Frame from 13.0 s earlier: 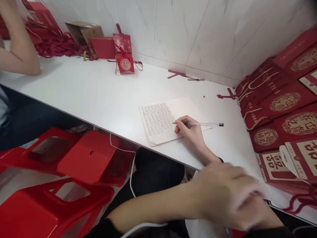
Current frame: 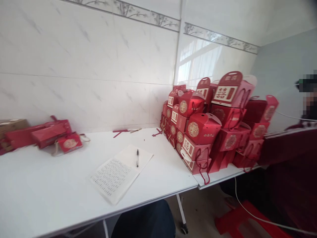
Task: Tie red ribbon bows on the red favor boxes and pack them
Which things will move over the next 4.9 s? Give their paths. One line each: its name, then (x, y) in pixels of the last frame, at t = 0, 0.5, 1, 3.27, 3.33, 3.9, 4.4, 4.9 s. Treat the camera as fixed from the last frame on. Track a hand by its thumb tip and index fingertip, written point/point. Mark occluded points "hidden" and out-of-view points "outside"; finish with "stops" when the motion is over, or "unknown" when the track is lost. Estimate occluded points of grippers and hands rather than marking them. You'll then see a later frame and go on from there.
small red favor box with ribbon bow: (70, 143) (70, 143) (70, 143) (78, 140) (79, 140) (80, 139) (121, 134) (136, 142)

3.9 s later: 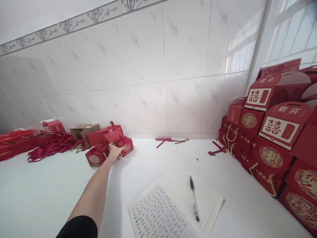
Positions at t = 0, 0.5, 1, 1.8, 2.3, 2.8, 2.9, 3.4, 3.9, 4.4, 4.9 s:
small red favor box with ribbon bow: (124, 146) (165, 152) (188, 168) (188, 184) (186, 178) (181, 176) (181, 176) (181, 177) (183, 178) stops
left hand: (126, 146)/(115, 141) (170, 163)/(151, 148) (172, 170)/(173, 163) (188, 185)/(175, 161) (178, 173)/(173, 164) (185, 178)/(171, 163) (185, 177)/(171, 164) (184, 177)/(169, 163) (184, 178)/(169, 163) (185, 180)/(170, 163) (185, 180)/(170, 162)

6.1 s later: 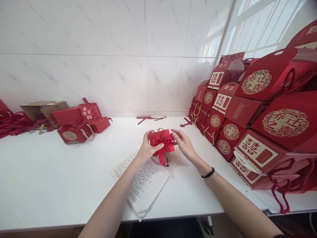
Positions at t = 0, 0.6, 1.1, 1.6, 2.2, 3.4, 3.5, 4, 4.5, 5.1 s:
left hand: (163, 143)/(154, 131) (158, 141)/(153, 128) (157, 138)/(157, 139) (157, 137)/(157, 138) (157, 137)/(157, 138) (152, 138)/(150, 140) (153, 141)/(152, 140) (154, 138)/(153, 141) (154, 140)/(155, 145) (154, 135)/(150, 137)
right hand: (172, 133)/(170, 132) (168, 137)/(169, 142) (167, 138)/(170, 144) (168, 145)/(173, 148) (172, 152)/(178, 154) (169, 137)/(170, 142) stops

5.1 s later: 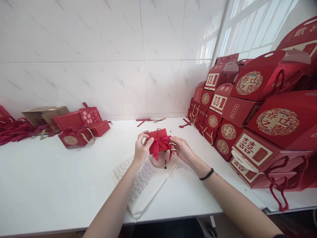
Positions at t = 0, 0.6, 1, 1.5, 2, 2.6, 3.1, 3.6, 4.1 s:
left hand: (152, 138)/(149, 139) (152, 138)/(150, 143) (146, 138)/(147, 142) (158, 140)/(151, 132) (159, 141)/(150, 134) (159, 141)/(151, 134) (160, 138)/(149, 134) (164, 143)/(153, 134) (164, 146)/(154, 136)
right hand: (169, 138)/(170, 143) (170, 138)/(171, 141) (170, 138)/(171, 142) (170, 138)/(170, 143) (161, 152)/(168, 164) (153, 161)/(156, 169) (150, 163)/(157, 171) (152, 164)/(157, 173) (153, 165)/(157, 175)

